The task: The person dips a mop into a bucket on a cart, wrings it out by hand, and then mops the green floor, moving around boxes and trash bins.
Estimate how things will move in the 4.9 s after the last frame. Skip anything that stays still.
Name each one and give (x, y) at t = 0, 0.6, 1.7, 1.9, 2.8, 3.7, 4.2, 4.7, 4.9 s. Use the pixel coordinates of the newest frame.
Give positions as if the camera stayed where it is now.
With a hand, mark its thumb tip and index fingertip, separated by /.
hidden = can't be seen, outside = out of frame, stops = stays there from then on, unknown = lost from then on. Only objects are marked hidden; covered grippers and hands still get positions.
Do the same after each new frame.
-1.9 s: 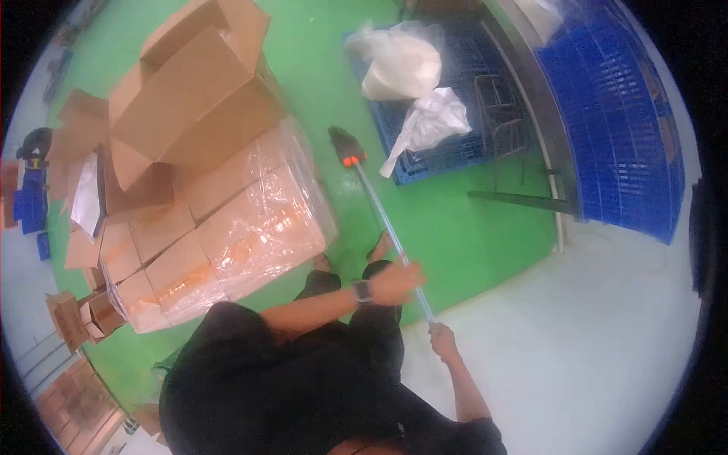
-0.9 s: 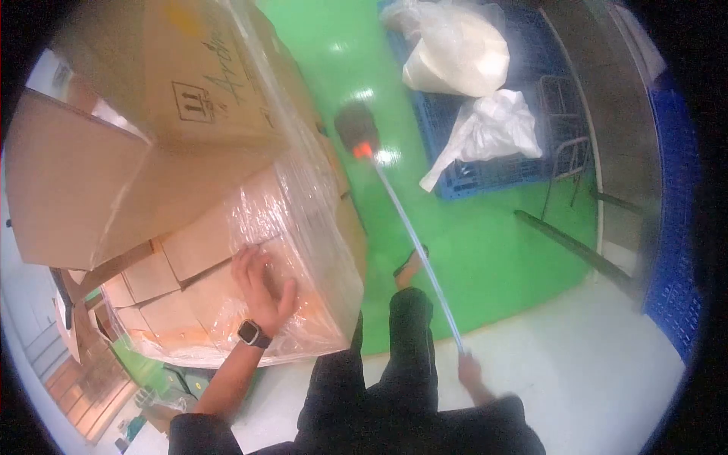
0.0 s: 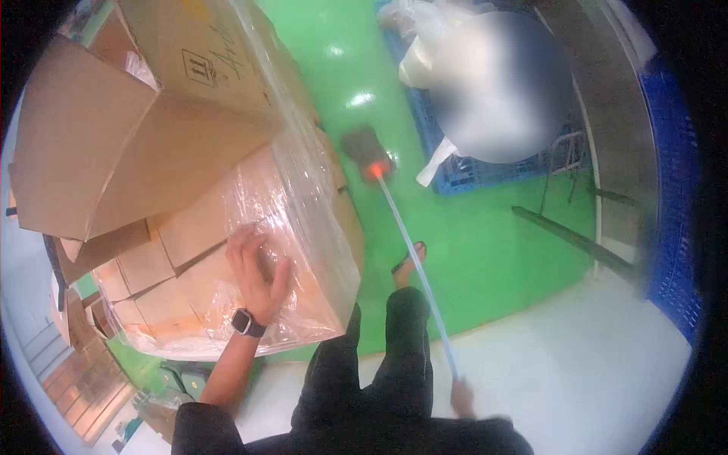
string mop with silver handle and orange clamp: (411, 247) (400, 149) (367, 120) (372, 153) (357, 159) (390, 130) (430, 289) (390, 144) (405, 188)
left hand: (284, 261)/(265, 238) (287, 254)/(267, 234) (288, 262)/(272, 240) (288, 261)/(272, 238) (291, 266)/(275, 243) (291, 269)/(276, 245) (288, 266)/(273, 243) (294, 269)/(278, 246) (293, 275)/(280, 253)
right hand: (450, 384)/(458, 377) (417, 247)/(417, 254) (395, 188)/(399, 200) (402, 240)/(405, 248) (385, 236)/(388, 245) (406, 192)/(405, 204) (434, 405)/(434, 407) (403, 195)/(403, 207) (415, 272)/(418, 278)

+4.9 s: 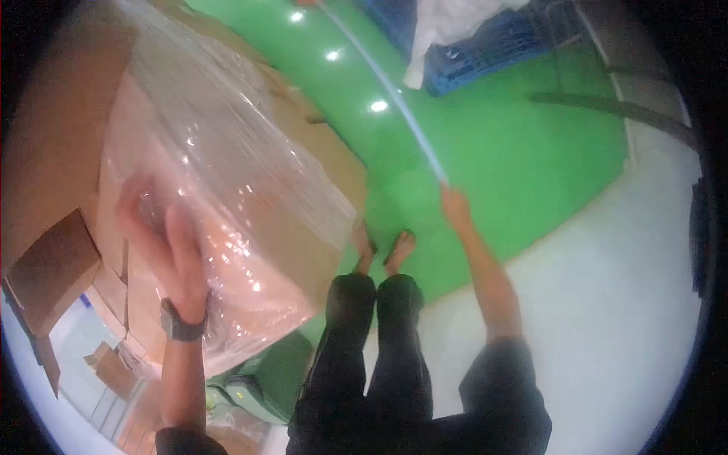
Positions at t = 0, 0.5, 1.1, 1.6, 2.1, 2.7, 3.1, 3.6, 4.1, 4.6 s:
string mop with silver handle and orange clamp: (387, 83) (464, 237) (474, 199) (450, 160) (355, 107) (415, 198) (298, 33) (449, 225) (301, 12) (412, 182)
left hand: (171, 206)/(146, 178) (170, 204)/(142, 175) (163, 204)/(138, 176) (170, 203)/(145, 172) (171, 206)/(142, 178) (166, 194)/(138, 165) (174, 191)/(145, 160) (163, 197)/(133, 165) (171, 190)/(136, 163) (153, 220)/(121, 194)
right hand: (440, 184)/(446, 192) (510, 378)/(513, 379) (518, 340)/(520, 345) (536, 276)/(543, 276) (432, 199)/(436, 203) (482, 333)/(490, 329) (351, 86)/(360, 100) (502, 379)/(508, 378) (351, 55)/(362, 65) (463, 323)/(468, 324)

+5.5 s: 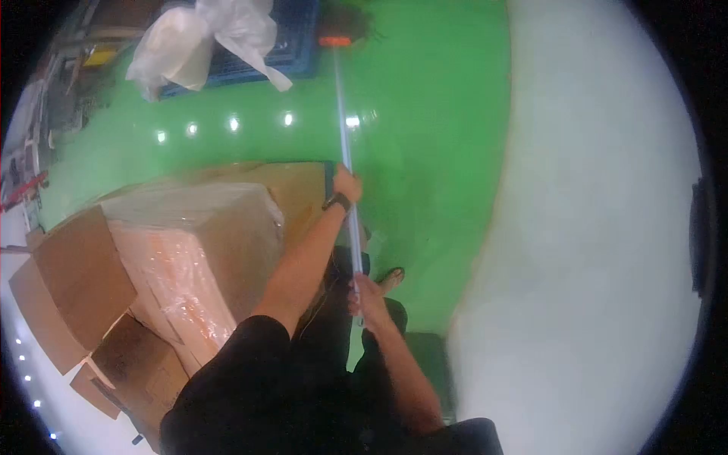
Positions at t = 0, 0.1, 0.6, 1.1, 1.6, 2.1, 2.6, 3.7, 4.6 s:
string mop with silver handle and orange clamp: (346, 154) (355, 172) (396, 303) (381, 250) (393, 246) (408, 336) (444, 259) (449, 298) (469, 253)
left hand: (356, 173)/(347, 170) (363, 199)/(355, 198) (404, 334)/(394, 326) (387, 288)/(375, 278) (396, 264)/(389, 258) (409, 388)/(398, 378) (436, 275)/(433, 269) (437, 320)/(437, 312) (454, 283)/(452, 263)
right hand: (360, 276)/(354, 289) (366, 302)/(361, 313) (407, 412)/(403, 411) (388, 366)/(386, 369) (388, 349)/(383, 357) (399, 443)/(397, 445) (416, 349)/(408, 358) (407, 382)/(403, 382) (427, 347)/(420, 352)

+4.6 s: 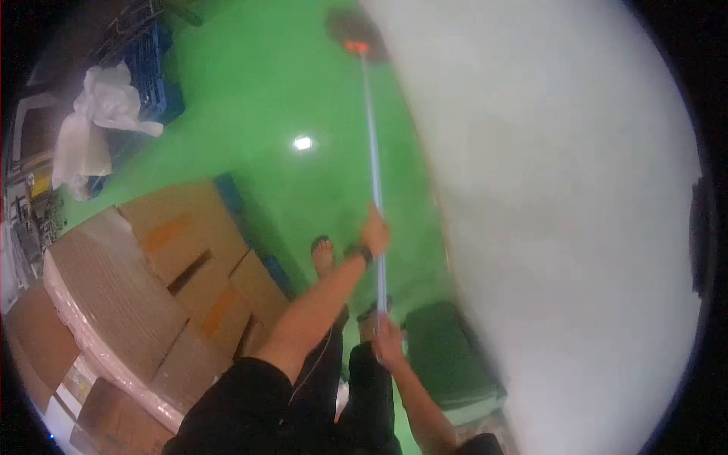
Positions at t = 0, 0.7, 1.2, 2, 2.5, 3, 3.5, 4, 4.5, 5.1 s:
string mop with silver handle and orange clamp: (375, 176) (410, 296) (395, 367) (334, 360) (302, 327) (387, 402) (353, 346) (384, 388) (387, 394) (394, 371)
left hand: (384, 225)/(367, 201) (422, 347)/(410, 332) (411, 400)/(401, 391) (361, 386)/(350, 376) (322, 343)/(312, 336) (406, 429)/(395, 421) (360, 350)/(352, 344) (388, 411)/(382, 404) (391, 429)/(385, 419) (386, 383)/(381, 375)
right hand: (381, 323)/(376, 333) (413, 425)/(410, 423) outside (380, 440)/(383, 438) (343, 404)/(347, 407) outside (368, 410)/(365, 415) outside outside (368, 433)/(362, 440)

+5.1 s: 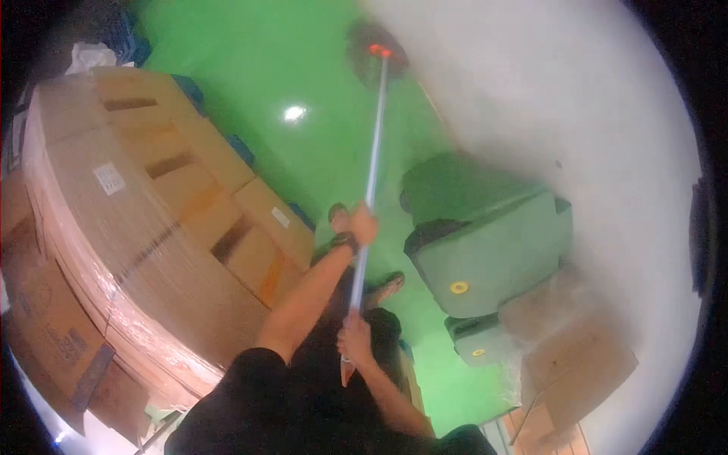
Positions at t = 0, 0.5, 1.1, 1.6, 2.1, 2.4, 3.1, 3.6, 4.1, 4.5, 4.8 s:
string mop with silver handle and orange clamp: (372, 182) (382, 279) (387, 302) (342, 263) (367, 280) (351, 271) (390, 304) (324, 254) (412, 329) (365, 279) (385, 317)
left hand: (372, 221)/(363, 211) (378, 261)/(369, 270) (407, 320)/(400, 312) (368, 273)/(358, 267) (400, 300)/(383, 297) (375, 284)/(362, 280) (427, 334)/(417, 327) (354, 270)/(351, 269) (441, 348)/(433, 345) (378, 283)/(366, 278) (391, 346)/(384, 342)
right hand: (357, 315)/(348, 330) (411, 386)/(404, 399) (418, 412)/(418, 411) (400, 365)/(403, 361) (433, 380)/(438, 387) (406, 371)/(410, 373) (435, 368)/(439, 358) (399, 357)/(402, 360) (471, 419)/(473, 422) (404, 379)/(401, 389) (380, 430)/(377, 439)

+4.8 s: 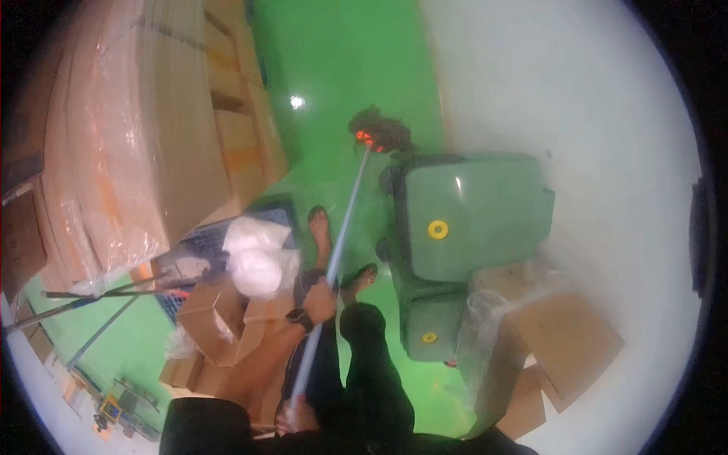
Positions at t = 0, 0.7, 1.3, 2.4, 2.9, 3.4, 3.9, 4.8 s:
string mop with silver handle and orange clamp: (338, 250) (314, 262) (365, 171) (368, 53) (362, 161) (363, 110) (326, 181) (302, 189)
left hand: (333, 292)/(325, 286) (307, 302)/(302, 292) (365, 198)/(359, 193) (284, 226)/(287, 221) (345, 246)/(336, 243) (335, 158)/(331, 148) (230, 265)/(223, 261) (192, 305)/(189, 301)
right hand: (291, 401)/(284, 413) (270, 386)/(259, 400) (320, 278)/(305, 294) (363, 132)/(372, 108) (300, 301)/(304, 303) (295, 201)/(294, 207) (325, 237)/(311, 242) (309, 185)/(299, 191)

